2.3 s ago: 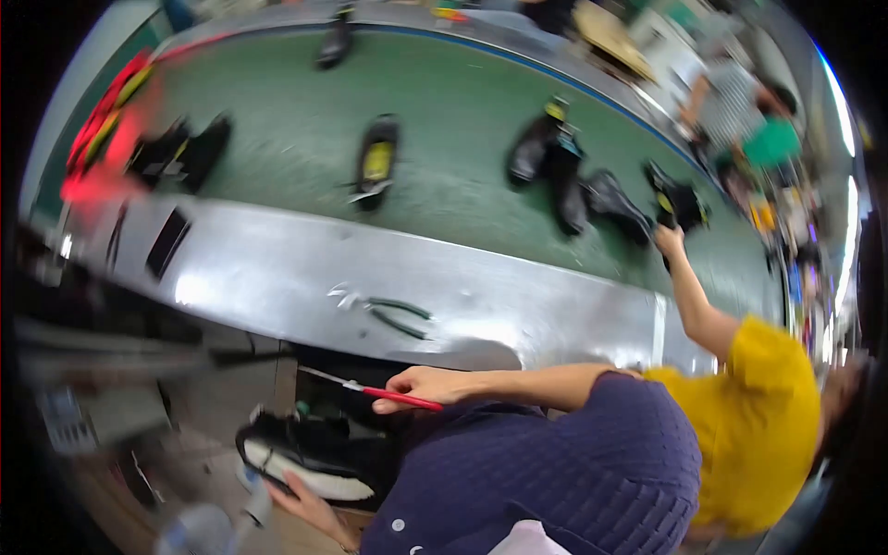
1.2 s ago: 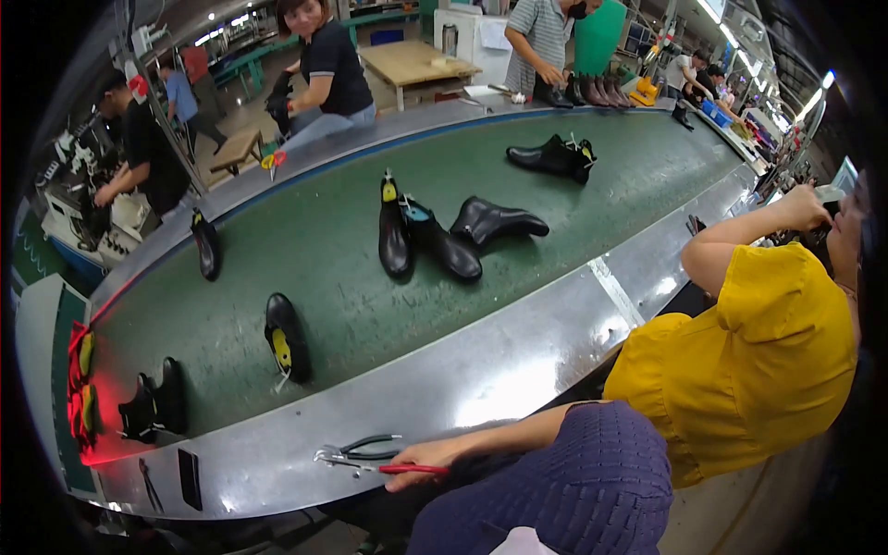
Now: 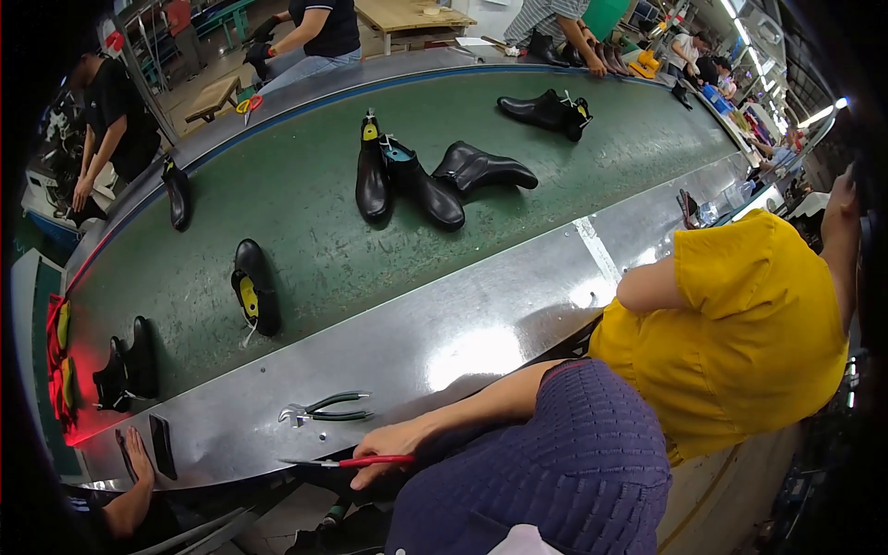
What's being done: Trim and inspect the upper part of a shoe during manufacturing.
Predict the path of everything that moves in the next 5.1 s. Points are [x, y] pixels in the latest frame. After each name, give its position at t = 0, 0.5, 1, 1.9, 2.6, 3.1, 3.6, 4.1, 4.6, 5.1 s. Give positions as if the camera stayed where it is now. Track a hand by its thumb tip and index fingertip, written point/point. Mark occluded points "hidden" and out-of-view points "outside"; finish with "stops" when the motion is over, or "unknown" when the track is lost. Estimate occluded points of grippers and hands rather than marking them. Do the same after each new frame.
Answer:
red-handled scissors: [347, 462] [330, 452] [348, 483] outside [288, 435] [246, 410] [246, 399] stops
green-handled lasting pliers: [319, 411] [319, 411] [319, 411] [319, 411] [319, 411] [319, 411] [312, 405] [367, 426] [293, 312] [295, 262]
black ankle boot on last: [340, 534] [341, 540] [342, 546] outside outside outside [330, 542] [281, 517] [274, 510] [273, 507]
black ankle boot on last: [255, 287] [255, 287] [255, 287] [255, 287] [255, 287] [255, 287] [255, 287] [255, 287] [255, 287] [276, 271]
thin black binding strip: hidden hidden hidden [321, 553] outside hidden hidden hidden hidden hidden
left hand: outside outside outside outside outside outside [364, 541]/[390, 537] [274, 505]/[253, 490] [255, 516]/[257, 516] [256, 512]/[255, 511]
right hand: [354, 486]/[376, 477] [339, 477]/[360, 469] [347, 494]/[376, 490] [359, 532]/[406, 538] [304, 426]/[301, 403] [271, 392]/[256, 378] [326, 386]/[300, 372] [358, 414]/[358, 415] [299, 322]/[305, 301] [284, 259]/[297, 242]

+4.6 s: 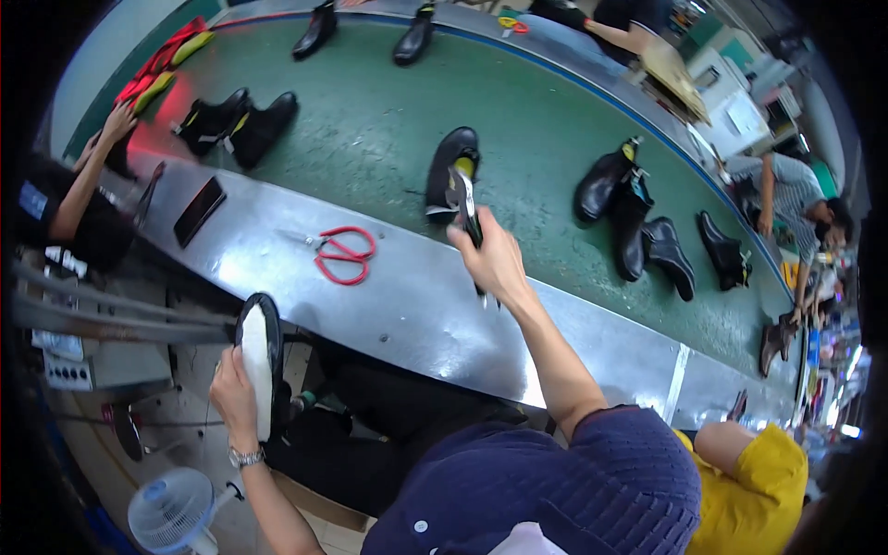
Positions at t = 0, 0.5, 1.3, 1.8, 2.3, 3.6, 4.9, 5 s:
green-handled lasting pliers: [470, 226] [480, 184] [368, 152] [406, 318] [349, 339] [246, 366] [265, 394] [245, 411]
black ankle boot on last: [261, 364] [263, 360] [262, 367] [266, 362] [288, 362] [293, 387] stops
black ankle boot on last: [452, 172] [450, 174] [338, 140] [362, 150] stops
left hand: [236, 352]/[235, 353] [240, 350]/[237, 347] [246, 350]/[241, 337] [241, 346]/[237, 330] [257, 327]/[264, 344] [327, 379]/[285, 363] [319, 371]/[288, 359] [318, 374]/[284, 363]
right hand: [450, 235]/[466, 222] [464, 171]/[482, 168] [357, 146]/[376, 139] [384, 311]/[382, 306] [369, 333]/[346, 293] [303, 344]/[262, 313] [312, 350]/[268, 332] [303, 360]/[248, 339]

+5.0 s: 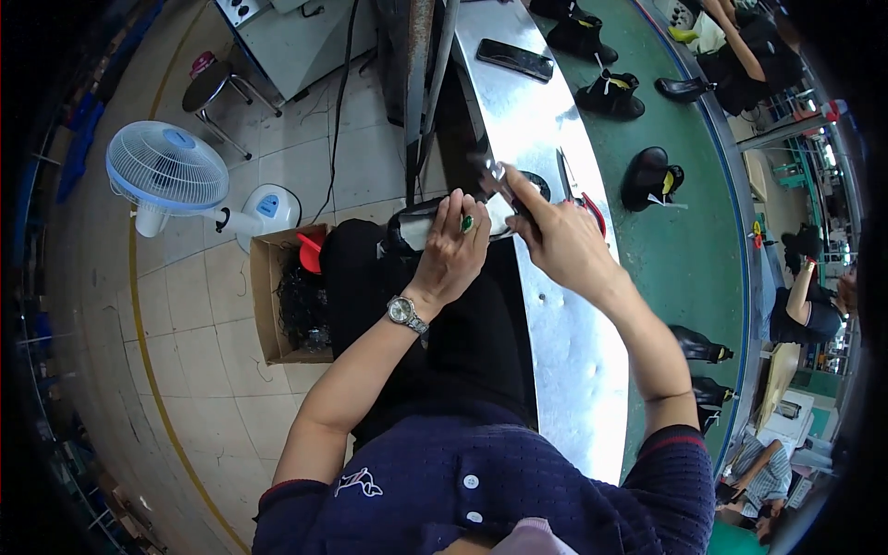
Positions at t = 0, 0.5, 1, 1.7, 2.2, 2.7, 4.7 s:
green-handled lasting pliers: [508, 193] [511, 174] [475, 203] [456, 188] [512, 247] [430, 261] [386, 250]
black ankle boot on last: [469, 216] [473, 219] [461, 209] [454, 210] [445, 254] [403, 282] [403, 277]
left hand: [477, 239]/[480, 203] [452, 235]/[455, 196] [454, 242]/[446, 201] [427, 249]/[417, 205] [431, 298]/[374, 219] [377, 292]/[369, 282] [396, 280]/[404, 246]
right hand: [518, 223]/[511, 160] [509, 216]/[515, 147] [489, 230]/[472, 167] [459, 225]/[465, 155] [515, 275]/[516, 221] [452, 287]/[433, 240] [421, 262]/[375, 217]

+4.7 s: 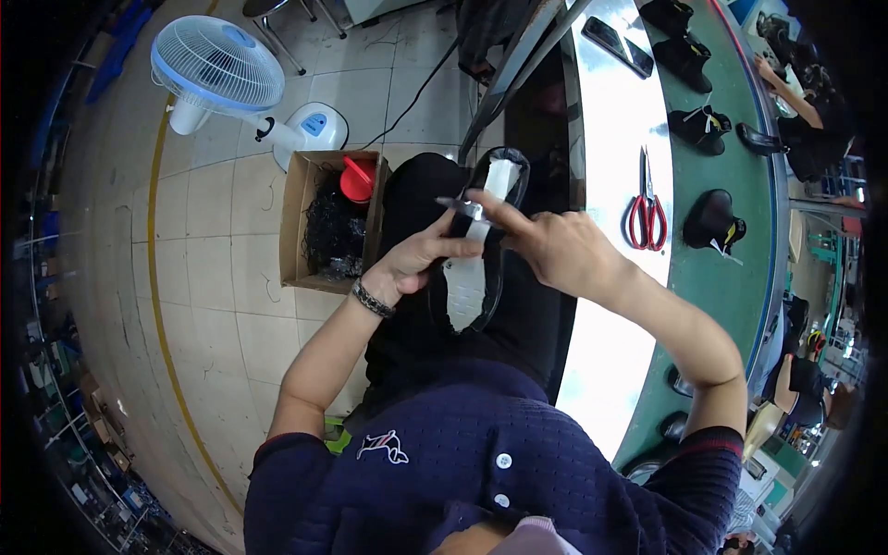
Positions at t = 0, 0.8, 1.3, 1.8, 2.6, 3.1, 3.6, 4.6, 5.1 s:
green-handled lasting pliers: [483, 216] [471, 239] [434, 309] [467, 287] [598, 337] [546, 364] [536, 373] [528, 363] [539, 357]
black ankle boot on last: [479, 243] [479, 244] [479, 241] [485, 239] [503, 246] [500, 291] [495, 312] stops
left hand: [477, 246]/[483, 209] [440, 255]/[466, 236] [482, 314]/[455, 223] [473, 327]/[455, 241] [501, 287]/[484, 194] [479, 327]/[487, 241] [525, 296]/[504, 287] [502, 258]/[497, 267] [512, 273]/[503, 281]
right hand: [514, 238]/[482, 179] [507, 272]/[463, 210] [499, 325]/[430, 313] [505, 316]/[439, 293] [588, 338]/[577, 326] [531, 347]/[523, 376] [508, 372]/[529, 395] [508, 361]/[521, 381] [511, 350]/[536, 382]

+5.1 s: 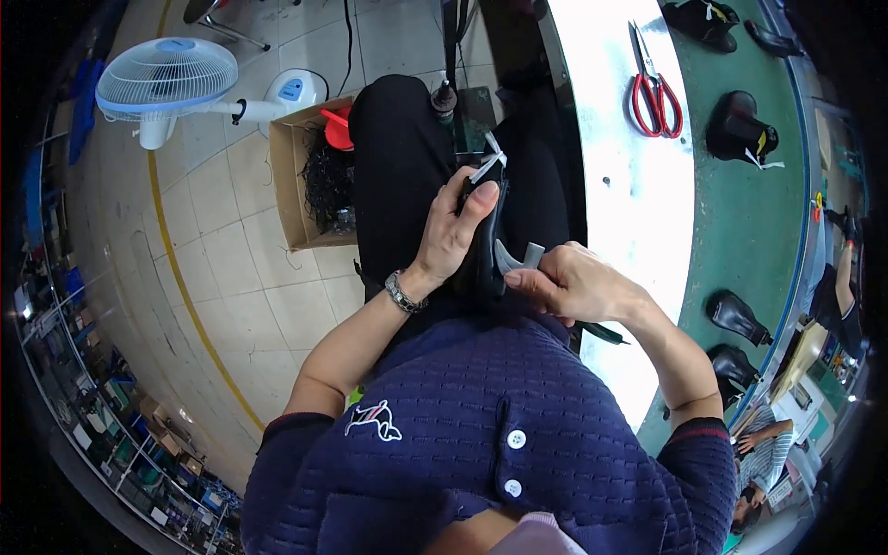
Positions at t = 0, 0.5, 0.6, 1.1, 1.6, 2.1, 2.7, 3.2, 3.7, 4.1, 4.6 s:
green-handled lasting pliers: [542, 284] [621, 246] [624, 247] [636, 264] [636, 264] [636, 264] [636, 264] [636, 264] [636, 264] [636, 264] [617, 250]
black ankle boot on last: [480, 233] [483, 219] [492, 220] [549, 246] [717, 241] [745, 275] [759, 253] [744, 244] stops
black ankle boot on last: [740, 129] [740, 129] [740, 129] [740, 129] [740, 129] [740, 129] [740, 129] [746, 146] [727, 262] [544, 204] [414, 172]
left hand: [492, 184]/[490, 197] [448, 140]/[499, 166] [456, 139]/[507, 188] [523, 129]/[545, 196] [720, 266]/[730, 188] [720, 446]/[746, 511] [731, 497]/[727, 498] [686, 407]/[690, 369] [614, 295]/[685, 193] [511, 284]/[515, 158] [395, 211]/[409, 176]
right hand: [508, 279]/[548, 315] [608, 253]/[616, 237] [616, 258]/[624, 237] [554, 231]/[578, 170] [612, 229]/[620, 214] [717, 275]/[740, 287] [702, 244]/[720, 234] [734, 167]/[748, 172] [788, 209]/[776, 216] [631, 126]/[595, 128] [611, 269]/[636, 243]

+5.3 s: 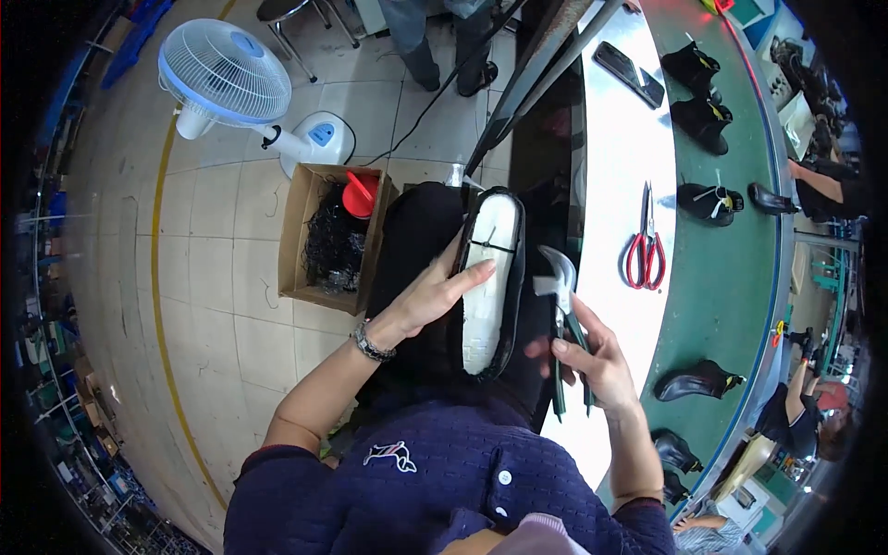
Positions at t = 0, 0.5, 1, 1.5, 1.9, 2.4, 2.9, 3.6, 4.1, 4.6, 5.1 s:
red-handled scissors: [645, 244] [645, 244] [645, 244] [645, 244] [645, 244] [645, 244] [645, 244] [640, 246] [566, 358] [513, 345] [607, 298]
green-handled lasting pliers: [565, 319] [545, 248] [544, 255] [549, 253] [573, 195] [530, 222] [585, 241] [610, 311] stops
black ankle boot on last: [490, 282] [473, 267] [474, 279] [482, 295] [482, 295] [484, 291] [486, 282] [483, 285] [481, 276] [482, 277] [488, 282]
thin black binding strip: [491, 246] [506, 252] [504, 255] [504, 258] [506, 254] [504, 249] [488, 244] [485, 238] [484, 235] [483, 233] [475, 237]
left hand: [490, 261]/[483, 226] [497, 206]/[502, 183] [495, 208]/[505, 189] [500, 203]/[508, 184] [503, 205]/[508, 184] [497, 205]/[504, 178] [496, 221]/[509, 184] [475, 218]/[468, 177] [470, 256]/[450, 213] [469, 254]/[452, 210] [467, 228]/[464, 216]
right hand: [557, 344]/[557, 291] [546, 266]/[550, 226] [538, 280]/[541, 227] [557, 283]/[556, 234] [567, 246]/[573, 177] [550, 244]/[532, 181] [570, 271]/[592, 217] [631, 262]/[650, 253] [587, 396]/[535, 358] [512, 341]/[497, 380] [593, 305]/[612, 302]

